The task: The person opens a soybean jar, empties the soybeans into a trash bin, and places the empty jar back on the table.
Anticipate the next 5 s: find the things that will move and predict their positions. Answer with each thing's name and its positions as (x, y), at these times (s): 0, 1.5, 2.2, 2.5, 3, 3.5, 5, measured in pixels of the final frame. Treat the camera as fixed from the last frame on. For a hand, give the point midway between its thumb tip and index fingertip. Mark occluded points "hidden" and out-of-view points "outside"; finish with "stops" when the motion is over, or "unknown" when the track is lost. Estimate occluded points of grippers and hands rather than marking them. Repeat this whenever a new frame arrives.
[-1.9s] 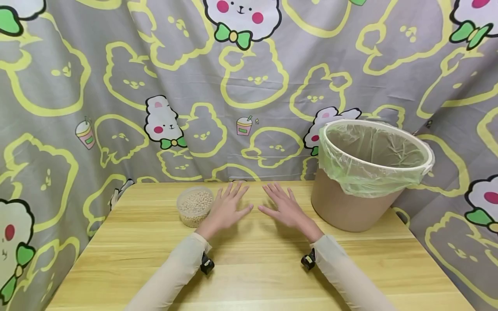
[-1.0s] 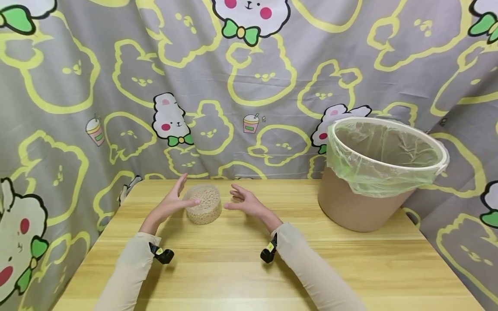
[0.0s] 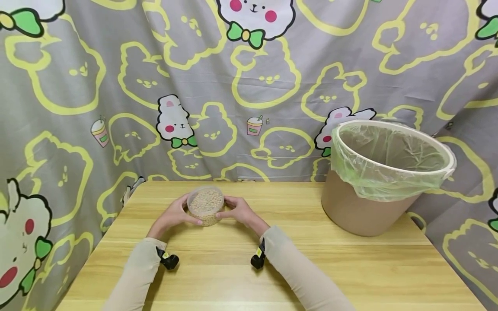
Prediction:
clear round plastic jar: (206, 206) (271, 169) (269, 171) (270, 172) (272, 174) (272, 178) (271, 181)
translucent round jar lid: (205, 200) (271, 162) (269, 165) (271, 167) (273, 169) stops
yellow soybeans: (206, 206) (271, 169) (269, 171) (270, 172) (272, 174) (272, 178) (271, 181)
left hand: (201, 208) (266, 165) (267, 171) (268, 172) (269, 175) (269, 179) (273, 182)
right hand: (217, 206) (283, 167) (280, 169) (277, 168) (276, 170) stops

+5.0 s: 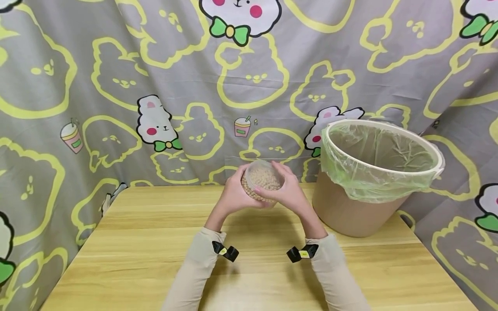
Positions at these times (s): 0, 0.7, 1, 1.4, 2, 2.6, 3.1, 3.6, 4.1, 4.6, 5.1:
clear round plastic jar: (260, 185) (260, 194) (252, 187) (240, 178) (230, 173) (232, 174) (233, 175) (232, 174) (239, 176) (256, 164) (286, 132)
translucent round jar lid: (265, 176) (269, 180) (271, 178) (277, 173) (275, 197) (275, 217) (278, 219) stops
yellow soybeans: (260, 185) (260, 194) (252, 187) (240, 176) (230, 171) (232, 172) (233, 172) (233, 172) (239, 173) (257, 161) (287, 131)
left hand: (262, 185) (260, 189) (254, 183) (238, 175) (226, 171) (228, 172) (229, 172) (230, 172) (236, 174) (255, 159) (287, 123)
right hand: (265, 176) (268, 179) (270, 176) (276, 173) (276, 198) (275, 215) (277, 219) (280, 190) (337, 152) (351, 156) (351, 157)

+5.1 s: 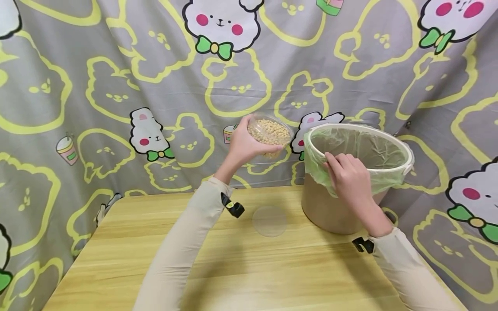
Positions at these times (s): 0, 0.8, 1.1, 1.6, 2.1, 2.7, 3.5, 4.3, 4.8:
clear round plastic jar: (268, 136) (299, 124) (305, 124) (307, 124) (308, 125) (310, 124) (311, 125) (315, 124) (319, 125)
yellow soybeans: (269, 136) (301, 125) (309, 129) (311, 131) (312, 132) (313, 133) (313, 134) (315, 136) (316, 138)
left hand: (269, 129) (303, 120) (308, 121) (310, 121) (311, 121) (312, 120) (314, 121) (315, 120) (318, 120)

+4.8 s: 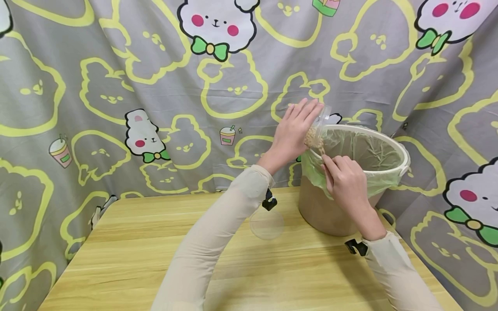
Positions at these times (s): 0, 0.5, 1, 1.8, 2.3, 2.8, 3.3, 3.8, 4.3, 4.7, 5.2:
clear round plastic jar: (315, 126) (321, 128) (326, 130) (330, 132) (326, 130) (329, 130) (331, 132) (315, 130) (258, 156) (226, 188) (215, 208)
yellow soybeans: (313, 139) (316, 143) (321, 149) hidden hidden hidden hidden hidden hidden hidden hidden
left hand: (314, 121) (315, 118) (322, 118) (330, 117) (326, 118) (330, 118) (333, 120) (313, 128) (254, 155) (223, 187) (211, 206)

